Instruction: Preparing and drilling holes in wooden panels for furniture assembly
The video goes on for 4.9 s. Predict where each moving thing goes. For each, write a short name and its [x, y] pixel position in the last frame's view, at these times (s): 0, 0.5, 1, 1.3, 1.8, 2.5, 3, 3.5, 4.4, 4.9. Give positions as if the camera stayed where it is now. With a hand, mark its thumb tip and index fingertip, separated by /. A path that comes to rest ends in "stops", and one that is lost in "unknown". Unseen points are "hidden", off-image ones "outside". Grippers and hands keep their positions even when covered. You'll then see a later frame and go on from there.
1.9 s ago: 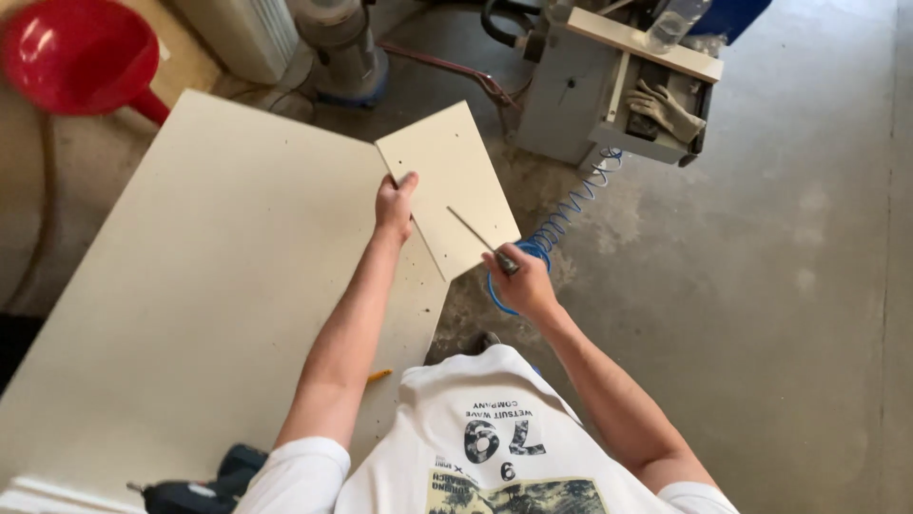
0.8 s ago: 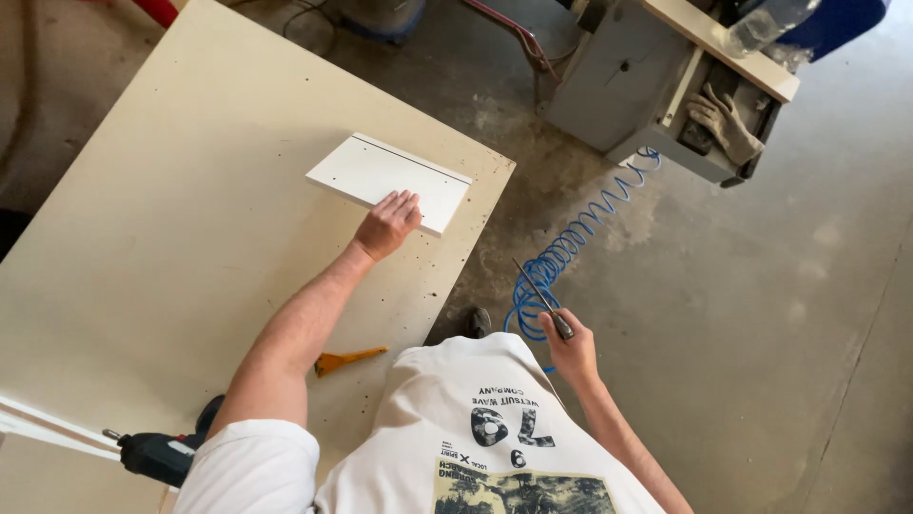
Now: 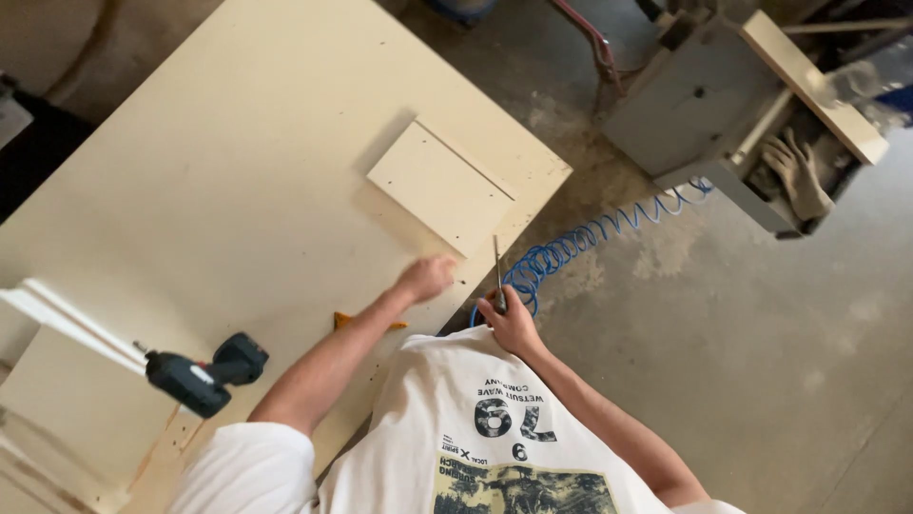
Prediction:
white grooved panel with four holes: [441, 187] [441, 187] [441, 187] [441, 187] [450, 201] [460, 199] [460, 201] [456, 196] stops
air blow gun with blue coiled hose: [501, 293] [355, 345] [290, 460] [290, 441] [458, 276] [477, 262] [475, 261] [473, 263] [473, 263] [462, 265]
dark teal cordless drill: [197, 378] [197, 378] [181, 400] [235, 309] [402, 164] [380, 174] [377, 174] [408, 137] [414, 124] [457, 143]
left hand: [448, 274]/[453, 263] [387, 354]/[390, 343] [318, 452]/[322, 442] [312, 447]/[323, 434] [453, 301]/[462, 288] [472, 287]/[468, 266] [470, 287]/[466, 267] [469, 285]/[463, 262] [467, 290]/[464, 269] [459, 294]/[457, 252]
right hand: [478, 305]/[486, 298] [378, 291]/[380, 288] [234, 404]/[199, 369] [268, 319]/[257, 311] [408, 184]/[432, 182] [392, 192]/[415, 175] [397, 190]/[413, 177] [420, 161]/[439, 148] [433, 148]/[448, 134] [466, 167]/[480, 171]

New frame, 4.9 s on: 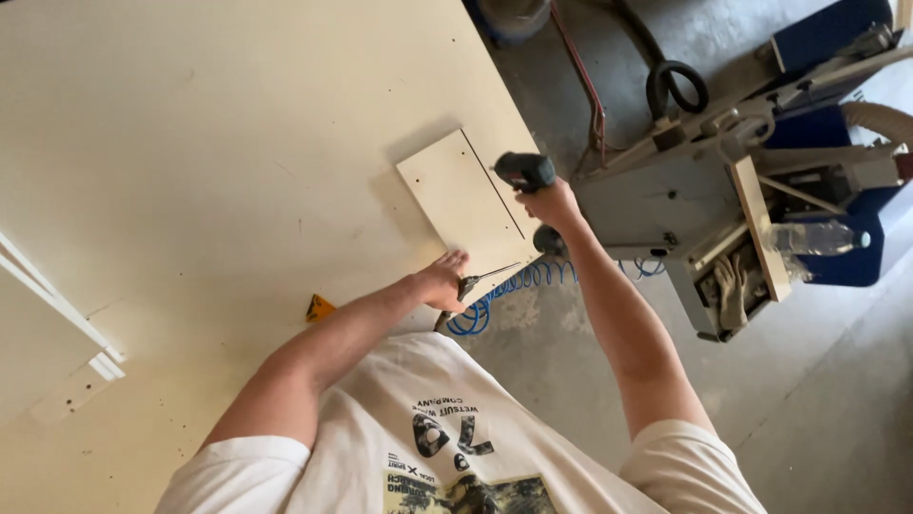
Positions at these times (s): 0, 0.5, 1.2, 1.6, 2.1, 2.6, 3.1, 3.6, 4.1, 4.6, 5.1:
air blow gun with blue coiled hose: [469, 284] [477, 313] [476, 313] [480, 313] [479, 308] [478, 308] [477, 307] [478, 303] [474, 301] [442, 358] [406, 347]
dark teal cordless drill: [528, 176] [543, 231] [537, 229] [512, 263] [491, 258] [489, 256] [502, 150] [489, 135] [487, 131] [270, 256] [149, 324]
left hand: [462, 312]/[465, 269] [468, 329]/[464, 313] [471, 325]/[467, 309] [473, 327]/[468, 307] [474, 329]/[466, 309] [475, 323]/[465, 311] [468, 321]/[474, 283] [466, 319]/[472, 289] [465, 317]/[476, 275] [449, 365]/[439, 362] [405, 420]/[403, 399]
right hand: [517, 197]/[527, 205] [532, 252]/[548, 251] [533, 248]/[546, 244] [506, 277]/[524, 277] [493, 279]/[503, 278] [491, 277]/[503, 274] [495, 176]/[509, 182] [488, 164]/[497, 171] [483, 164]/[497, 169] [273, 278]/[265, 257] [170, 351]/[148, 304]

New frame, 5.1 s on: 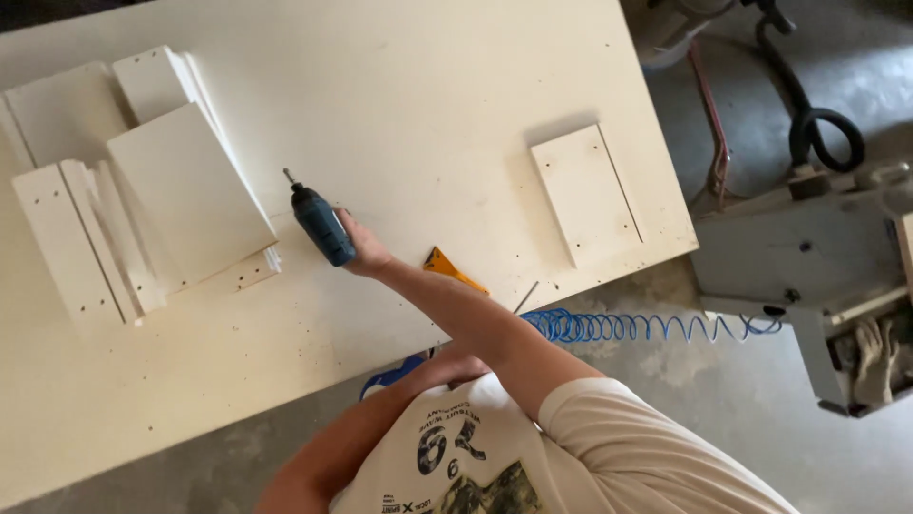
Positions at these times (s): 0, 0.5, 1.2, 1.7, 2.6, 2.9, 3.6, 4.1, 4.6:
white grooved panel with four holes: [586, 196] [586, 196] [586, 196] [586, 196] [606, 217] [622, 224] [674, 196] [610, 108] [588, 141]
air blow gun with blue coiled hose: [522, 303] [555, 309] [596, 369] [630, 311] [652, 288] [667, 302] [682, 316] [640, 364] [742, 330]
orange plastic scraper: [451, 270] [451, 270] [443, 271] [428, 278] stops
left hand: [511, 366]/[507, 353] [570, 335]/[555, 337] [453, 290]/[450, 288] [475, 257]/[469, 254] [581, 170]/[572, 159] [612, 172]/[590, 157] [652, 146]/[630, 163] [592, 173]/[599, 192] [579, 183]/[584, 200]
right hand: [328, 255]/[323, 211] [530, 346]/[567, 294] [583, 366]/[589, 359] [616, 311]/[618, 313] [639, 279]/[635, 284] [659, 289]/[655, 291] [686, 308]/[689, 314] [641, 352]/[644, 357] [740, 314]/[731, 320]

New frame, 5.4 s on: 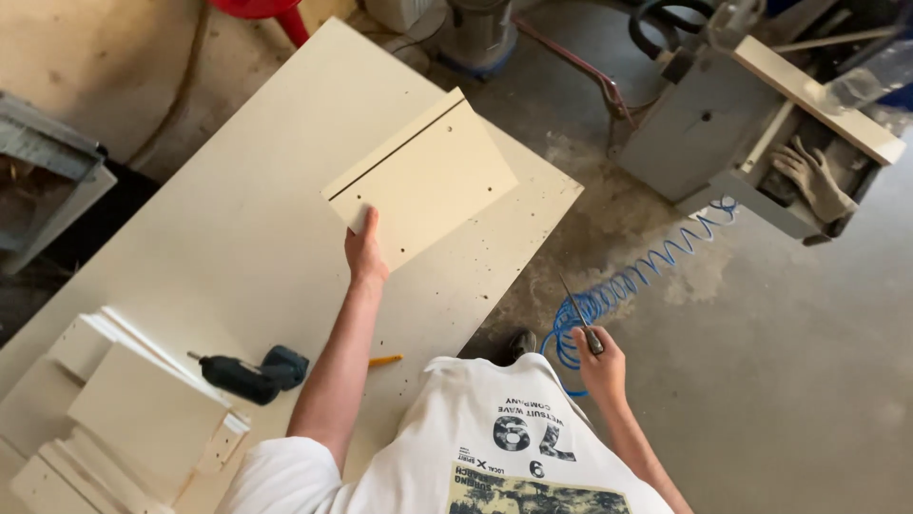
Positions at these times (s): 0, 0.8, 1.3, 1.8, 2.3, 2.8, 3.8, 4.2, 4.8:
white grooved panel with four holes: [419, 180] [255, 334] [171, 420] [257, 313] [353, 324] [362, 321] [379, 298] [369, 302] [491, 200]
air blow gun with blue coiled hose: [588, 334] [513, 327] [477, 358] [521, 374] hidden hidden hidden [492, 355] [622, 169]
left hand: [377, 204]/[368, 208] [249, 417]/[251, 409] [208, 506]/[206, 498] [227, 394]/[226, 392] [320, 377]/[313, 380] [326, 368]/[321, 372] [329, 342]/[322, 345] [322, 342]/[318, 348] [433, 238]/[426, 230]
right hand: [575, 331]/[576, 334] [517, 352]/[507, 330] [484, 389]/[462, 352] [517, 379]/[519, 371] [434, 362]/[441, 356] [427, 363]/[436, 360] [424, 377]/[429, 372] [456, 360]/[459, 362] [617, 171]/[616, 167]

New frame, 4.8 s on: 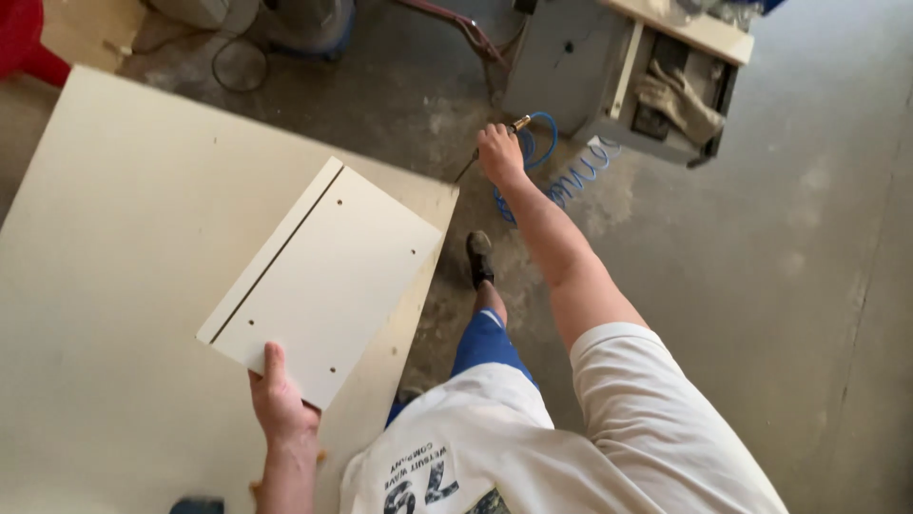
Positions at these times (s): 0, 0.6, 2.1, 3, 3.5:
white grooved panel with four holes: [321, 283] [350, 117] [234, 271] [285, 313] [295, 317]
air blow gun with blue coiled hose: [492, 143] [489, 29] hidden hidden hidden
orange plastic scraper: [289, 461] [289, 461] [289, 461] [414, 340] [377, 355]
left hand: [271, 347]/[266, 331] [317, 144]/[304, 158] [276, 337]/[267, 346] [341, 349]/[333, 343] [345, 351]/[364, 356]
right hand: [487, 147]/[485, 143] [487, 28]/[488, 27] [359, 186]/[353, 196] [427, 353]/[431, 343] [379, 363]/[385, 372]

